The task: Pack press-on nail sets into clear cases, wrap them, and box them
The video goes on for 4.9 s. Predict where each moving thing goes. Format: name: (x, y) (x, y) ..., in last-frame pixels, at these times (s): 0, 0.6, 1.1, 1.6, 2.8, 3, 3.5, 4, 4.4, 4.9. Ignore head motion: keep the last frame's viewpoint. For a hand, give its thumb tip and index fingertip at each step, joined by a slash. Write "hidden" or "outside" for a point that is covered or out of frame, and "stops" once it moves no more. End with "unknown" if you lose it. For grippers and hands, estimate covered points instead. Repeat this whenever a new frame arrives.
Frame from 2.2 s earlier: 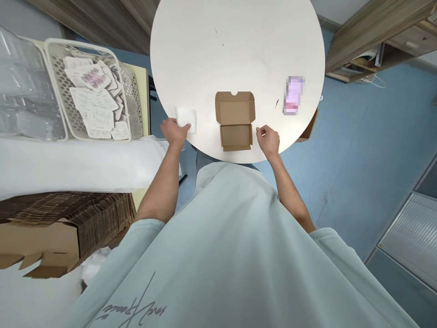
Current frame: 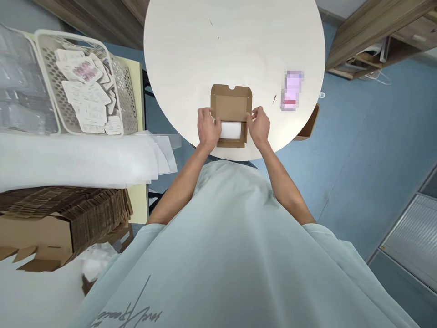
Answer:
small brown cardboard mailer box: (231, 118) (232, 117) (231, 125) (233, 131) (232, 128) (232, 129) (234, 124) stops
left hand: (223, 116)/(217, 109) (221, 106)/(210, 94) (222, 123)/(217, 109) (228, 146)/(223, 127) (216, 139)/(219, 126) (213, 138)/(219, 126) (216, 126)/(220, 121) (217, 118)/(219, 114) (217, 119)/(219, 115) (215, 125)/(218, 116)
right hand: (244, 110)/(248, 108) (243, 105)/(249, 99) (240, 123)/(245, 110) (245, 145)/(246, 128) (248, 139)/(245, 125) (250, 139)/(245, 126) (251, 126)/(247, 120) (251, 122)/(247, 117) stops

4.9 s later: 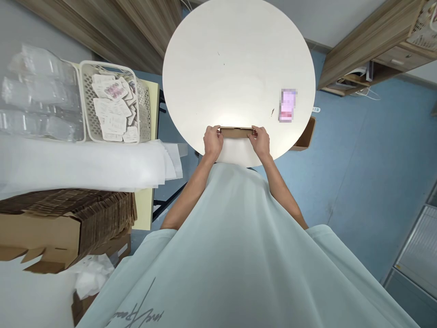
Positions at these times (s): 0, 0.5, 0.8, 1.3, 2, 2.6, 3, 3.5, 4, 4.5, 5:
small brown cardboard mailer box: (236, 132) (235, 135) (235, 136) (235, 137) (234, 139) (235, 141) (234, 140) (235, 142) (236, 153) (236, 158) (251, 185)
left hand: (219, 134)/(222, 126) (218, 135)/(221, 127) (218, 136)/(221, 129) (218, 139)/(221, 131) (219, 142)/(222, 135) (221, 143)/(221, 136) (221, 141)/(221, 136) (222, 146)/(221, 144) (227, 158)/(222, 157) (223, 165)/(219, 163) (235, 188)/(231, 183)
right hand: (251, 135)/(249, 127) (251, 136)/(247, 131) (250, 141)/(247, 136) (251, 142)/(247, 135) (249, 142)/(246, 134) (248, 141)/(247, 135) (247, 139)/(247, 133) (248, 145)/(247, 140) (245, 158)/(247, 159) (251, 169)/(253, 164) (264, 203)/(267, 194)

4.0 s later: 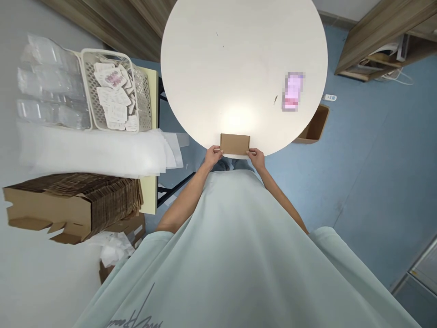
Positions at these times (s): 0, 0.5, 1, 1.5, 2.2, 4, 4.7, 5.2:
small brown cardboard mailer box: (235, 144) (232, 149) (246, 176) (281, 180) (342, 169) (337, 112) (305, 113) (298, 114)
left hand: (226, 149)/(221, 148) (220, 156)/(216, 154) (229, 180)/(227, 175) (264, 180)/(258, 175) (323, 169)/(317, 165) unknown
right hand: (245, 150)/(247, 151) (245, 161)/(251, 156) (258, 197)/(263, 188) (294, 201)/(293, 194) (360, 188)/(349, 182) (333, 117)/(331, 121) (303, 115)/(302, 117) (297, 118)/(296, 118)

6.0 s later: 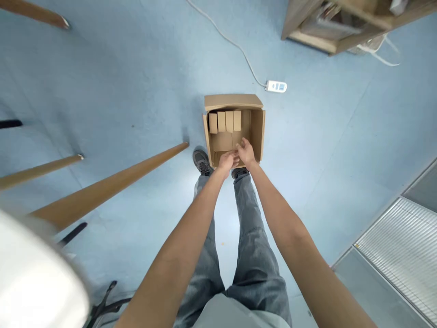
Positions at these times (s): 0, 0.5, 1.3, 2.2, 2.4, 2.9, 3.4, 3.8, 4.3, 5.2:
left hand: (237, 154)/(238, 153) (248, 258)/(243, 261) unknown
right hand: (235, 143)/(240, 136) (240, 241)/(241, 213) unknown

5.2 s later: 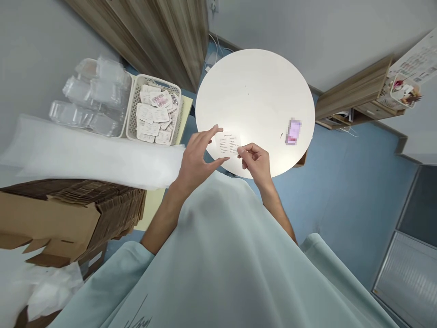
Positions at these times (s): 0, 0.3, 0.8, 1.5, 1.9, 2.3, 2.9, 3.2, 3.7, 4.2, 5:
card of dark blue press-on nails: (228, 144) (233, 145) (219, 154) (208, 147) (213, 149) (211, 151) (208, 148) (210, 146) (212, 148) (211, 154) (212, 148)
left hand: (232, 159)/(220, 124) (236, 165)/(222, 119) (212, 150)/(223, 134) (214, 155)/(209, 133) (204, 150)/(202, 136) (197, 153)/(209, 140) (205, 158)/(215, 139) (212, 159)/(212, 135) (203, 154)/(198, 140) (205, 163)/(216, 146) (219, 165)/(211, 137)
right hand: (236, 144)/(239, 155) (242, 145)/(243, 156) (226, 153)/(229, 167) (209, 161)/(215, 166) (217, 154)/(223, 162) (217, 157)/(223, 165) (208, 162)/(218, 155) (206, 161)/(213, 161) (218, 154)/(225, 160) (214, 159)/(220, 166) (212, 155)/(218, 159)

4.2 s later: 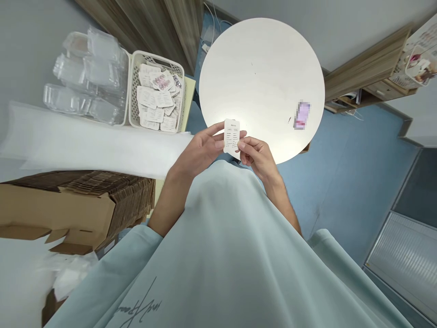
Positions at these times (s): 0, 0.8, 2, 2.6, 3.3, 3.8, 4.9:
card of dark blue press-on nails: (231, 136) (232, 129) (241, 129) (253, 133) (265, 127) (258, 131) (238, 138)
left hand: (230, 143)/(234, 127) (241, 147)/(228, 117) (239, 138)/(229, 117) (247, 132)/(245, 133) (264, 134)/(252, 127) (256, 133)/(245, 132) (232, 136)/(227, 138)
right hand: (236, 140)/(238, 150) (235, 136)/(236, 141) (249, 131)/(248, 138) (261, 134)/(256, 133) (276, 130)/(272, 129) (269, 132)/(263, 133) (247, 138)/(244, 139)

